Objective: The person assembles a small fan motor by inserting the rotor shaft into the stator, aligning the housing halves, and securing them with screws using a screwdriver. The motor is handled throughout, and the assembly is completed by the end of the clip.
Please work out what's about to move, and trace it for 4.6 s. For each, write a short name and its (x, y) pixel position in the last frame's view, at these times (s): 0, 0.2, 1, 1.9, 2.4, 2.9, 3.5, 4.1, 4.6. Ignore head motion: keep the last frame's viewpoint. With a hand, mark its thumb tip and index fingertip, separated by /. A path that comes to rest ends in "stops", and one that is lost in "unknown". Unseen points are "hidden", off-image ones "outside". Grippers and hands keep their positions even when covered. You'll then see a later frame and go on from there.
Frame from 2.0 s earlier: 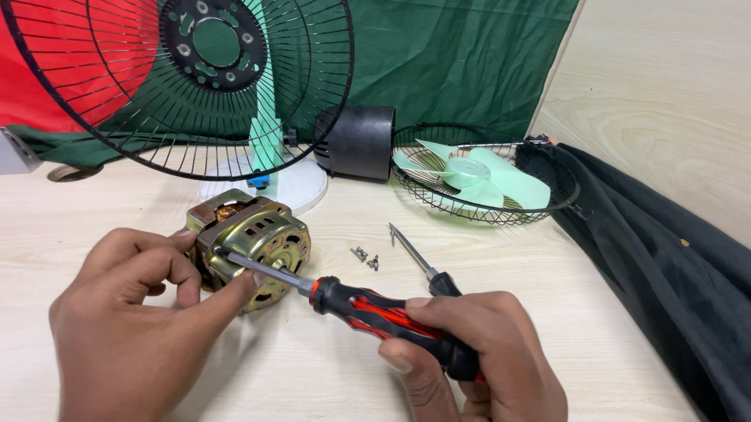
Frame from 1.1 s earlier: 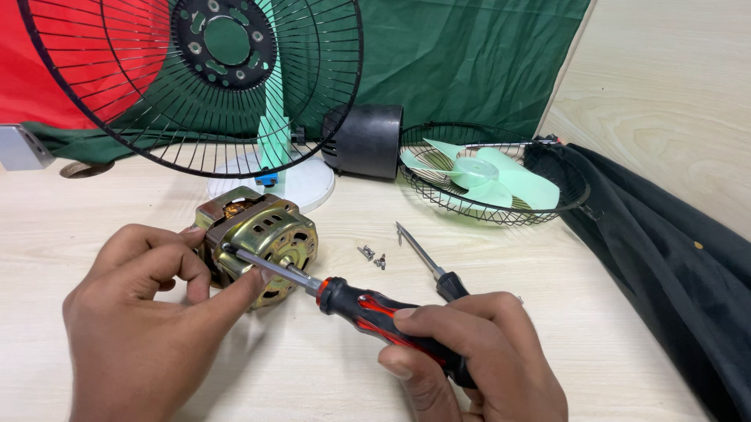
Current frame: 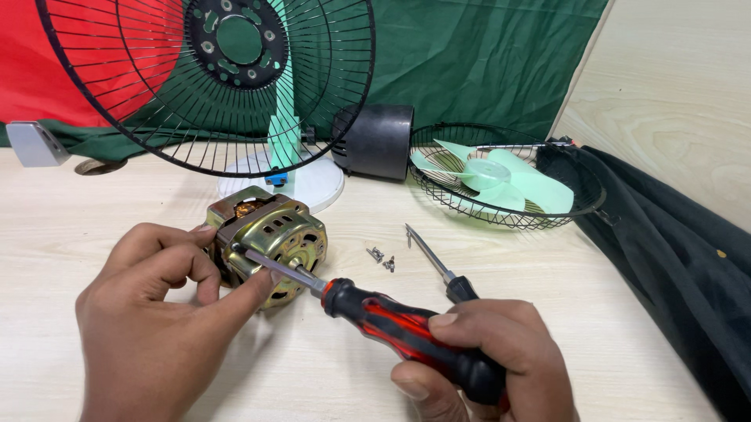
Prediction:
red and black screwdriver: (370, 314) (367, 320) (367, 322) (367, 323) (361, 335) (353, 346) (356, 338) (357, 333) (396, 295)
left hand: (257, 281)/(212, 306) (255, 280)/(212, 305) (255, 281)/(214, 303) (258, 282)/(215, 307) (256, 279)/(212, 289) (260, 277)/(196, 257) (260, 275)/(203, 275) (260, 280)/(210, 275) (275, 280)/(213, 188)
right hand: (399, 362)/(451, 321) (390, 366)/(447, 319) (394, 361)/(438, 328) (403, 358)/(452, 319) (375, 382)/(412, 327) (363, 376)/(387, 343) (386, 387)/(391, 354) (387, 360)/(403, 337) (410, 347)/(425, 298)

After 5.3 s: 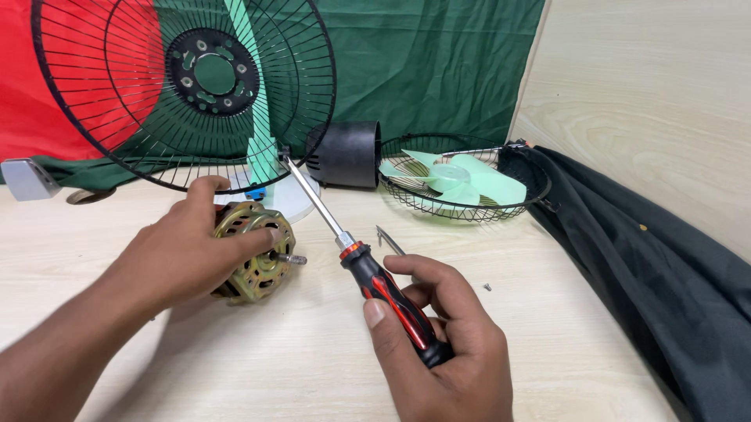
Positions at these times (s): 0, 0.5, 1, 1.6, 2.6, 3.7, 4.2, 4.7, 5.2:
red and black screwdriver: (364, 265) (363, 258) (360, 256) (357, 260) (345, 180) (284, 228) (258, 241) (226, 251) (219, 246)
brass-colored fan motor: (246, 251) (225, 277) (243, 262) (247, 266) (247, 266) (248, 250) (251, 257) (245, 256) (244, 257)
silver bolt: hidden hidden (127, 311) (136, 309) (240, 199) hidden (239, 266) hidden hidden
left hand: (274, 241)/(216, 192) (250, 281)/(194, 222) (276, 297)/(206, 225) (150, 316)/(126, 325) (214, 220)/(207, 203) (235, 294)/(245, 258) (233, 279)/(221, 246) (228, 271)/(220, 254) (229, 272)/(219, 257)
right hand: (374, 309)/(390, 271) (371, 304)/(389, 259) (367, 302)/(385, 260) (366, 302)/(390, 266) (299, 193)/(309, 206) (257, 277)/(253, 268) (255, 283)/(250, 279) (250, 292)/(252, 275) (249, 291)/(255, 266)

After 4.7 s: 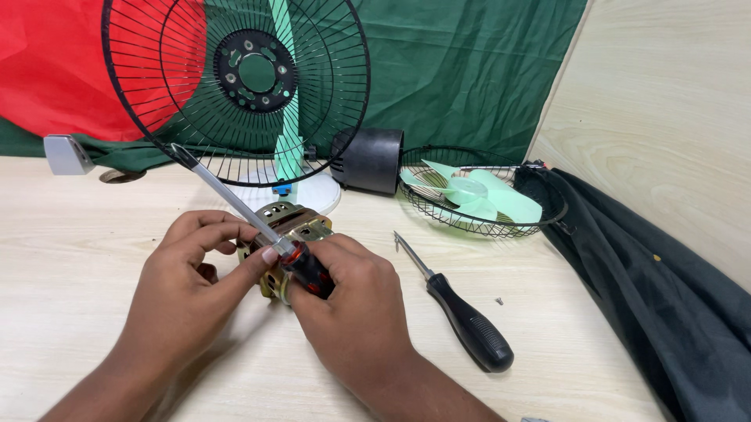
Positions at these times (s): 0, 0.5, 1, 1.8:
red and black screwdriver: (275, 239) (269, 234) (254, 240) (241, 249)

